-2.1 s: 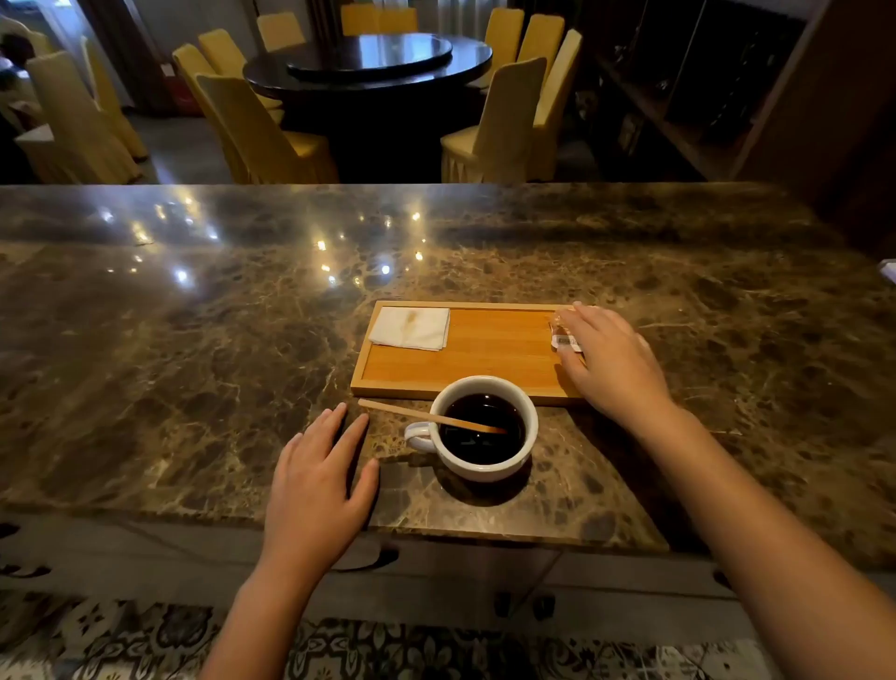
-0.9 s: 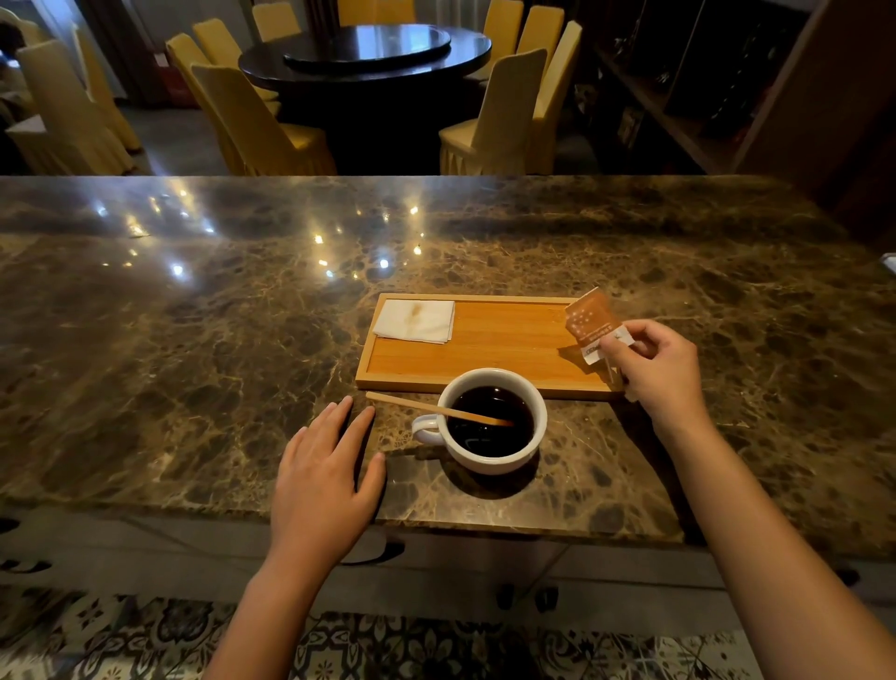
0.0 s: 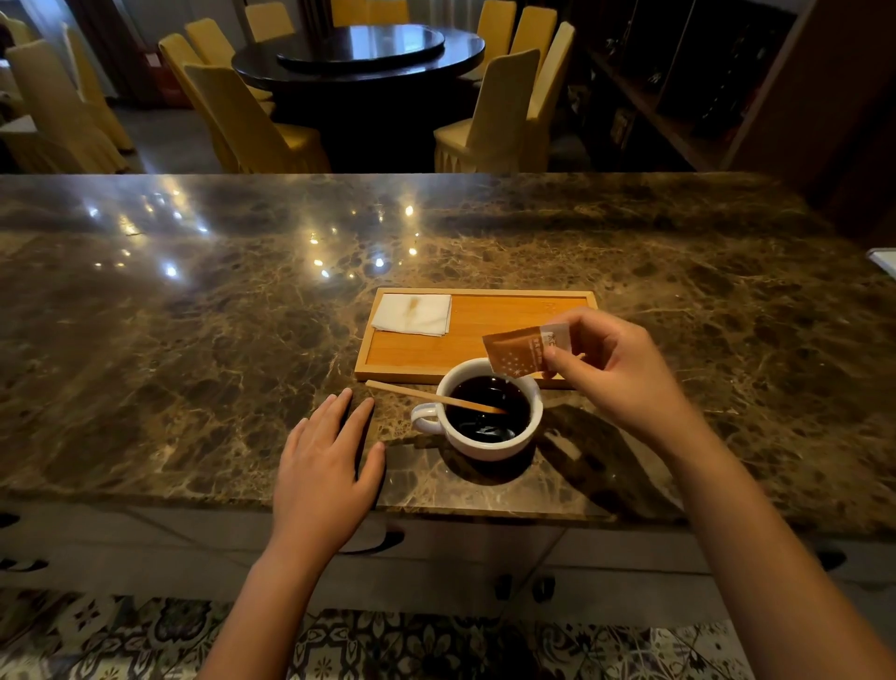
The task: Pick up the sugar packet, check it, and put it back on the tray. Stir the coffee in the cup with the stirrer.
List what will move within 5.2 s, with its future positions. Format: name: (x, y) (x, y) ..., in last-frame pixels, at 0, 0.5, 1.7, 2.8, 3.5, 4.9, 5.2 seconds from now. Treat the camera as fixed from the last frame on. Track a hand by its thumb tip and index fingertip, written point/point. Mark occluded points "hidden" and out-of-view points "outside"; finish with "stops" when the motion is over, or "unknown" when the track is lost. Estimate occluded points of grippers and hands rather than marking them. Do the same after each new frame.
orange and white sugar packet: (526, 351) (550, 332) (572, 311) hidden (569, 313) stops
wooden stirrer: (435, 398) (435, 398) (435, 398) (435, 398) (415, 356) (546, 391) (503, 400)
left hand: (378, 442)/(366, 395) (378, 443)/(367, 396) (377, 443)/(366, 397) (398, 422)/(393, 379) (420, 412)/(436, 405) (421, 413)/(437, 418) (422, 413)/(438, 416)
right hand: (541, 346)/(534, 337) (549, 339)/(552, 306) (590, 310)/(595, 306) (472, 332)/(464, 302) (407, 368)/(403, 369) (549, 371)/(538, 380) (518, 378)/(499, 376)

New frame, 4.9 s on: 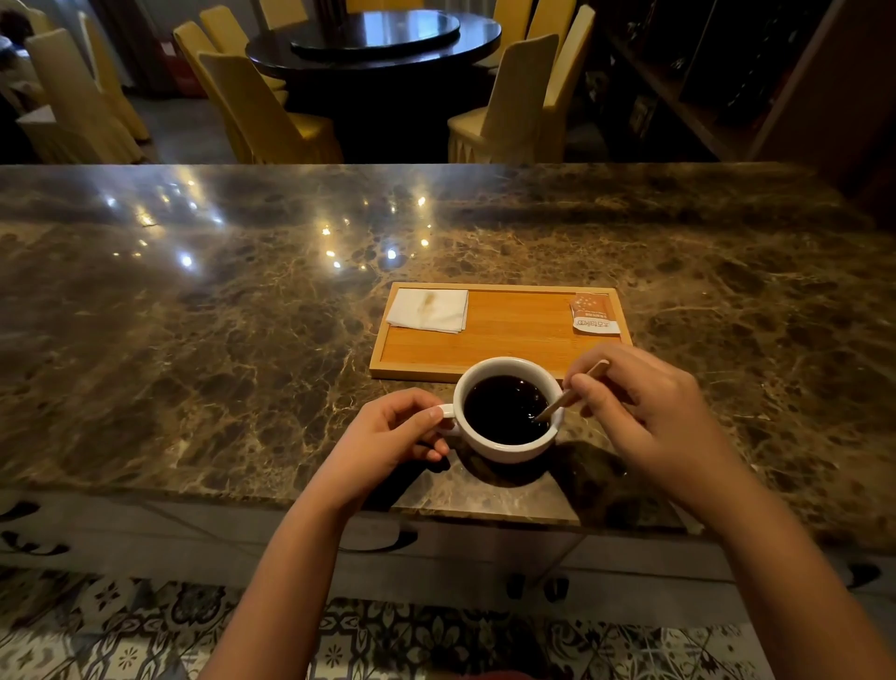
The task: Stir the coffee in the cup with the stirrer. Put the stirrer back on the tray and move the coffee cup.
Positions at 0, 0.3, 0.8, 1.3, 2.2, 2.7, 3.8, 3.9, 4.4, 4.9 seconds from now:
wooden stirrer: (568, 394) (522, 402) (560, 399) (548, 388) (543, 398) (593, 350) (442, 296) (433, 287) (428, 342) (440, 334)
right hand: (575, 375)/(563, 384) (542, 382)/(521, 379) (563, 370)/(553, 387) (553, 374)/(541, 383) (549, 374)/(534, 379) (623, 317)/(611, 310) (443, 277)/(436, 275) (437, 296)/(428, 291) (432, 355)/(429, 340) (589, 376)/(589, 337)

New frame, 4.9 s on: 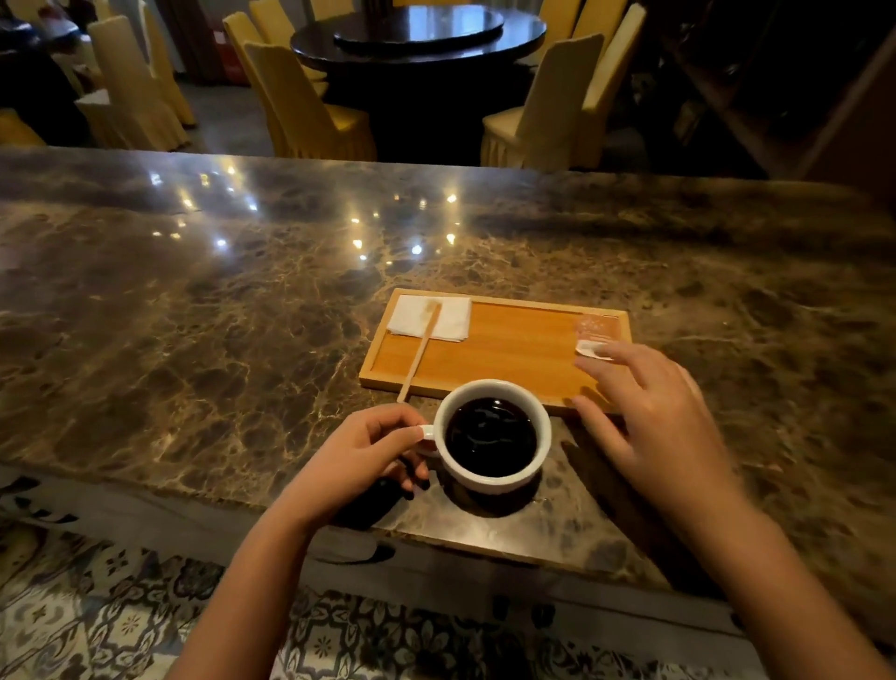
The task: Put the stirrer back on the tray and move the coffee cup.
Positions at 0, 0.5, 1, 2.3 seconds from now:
white coffee cup: (491, 436) (490, 434) (507, 382) (524, 312)
left hand: (428, 429)/(439, 443) (428, 424)/(437, 450) (436, 363)/(453, 393) (477, 299)/(483, 322)
right hand: (583, 408)/(587, 365) (617, 480)/(655, 434) stops

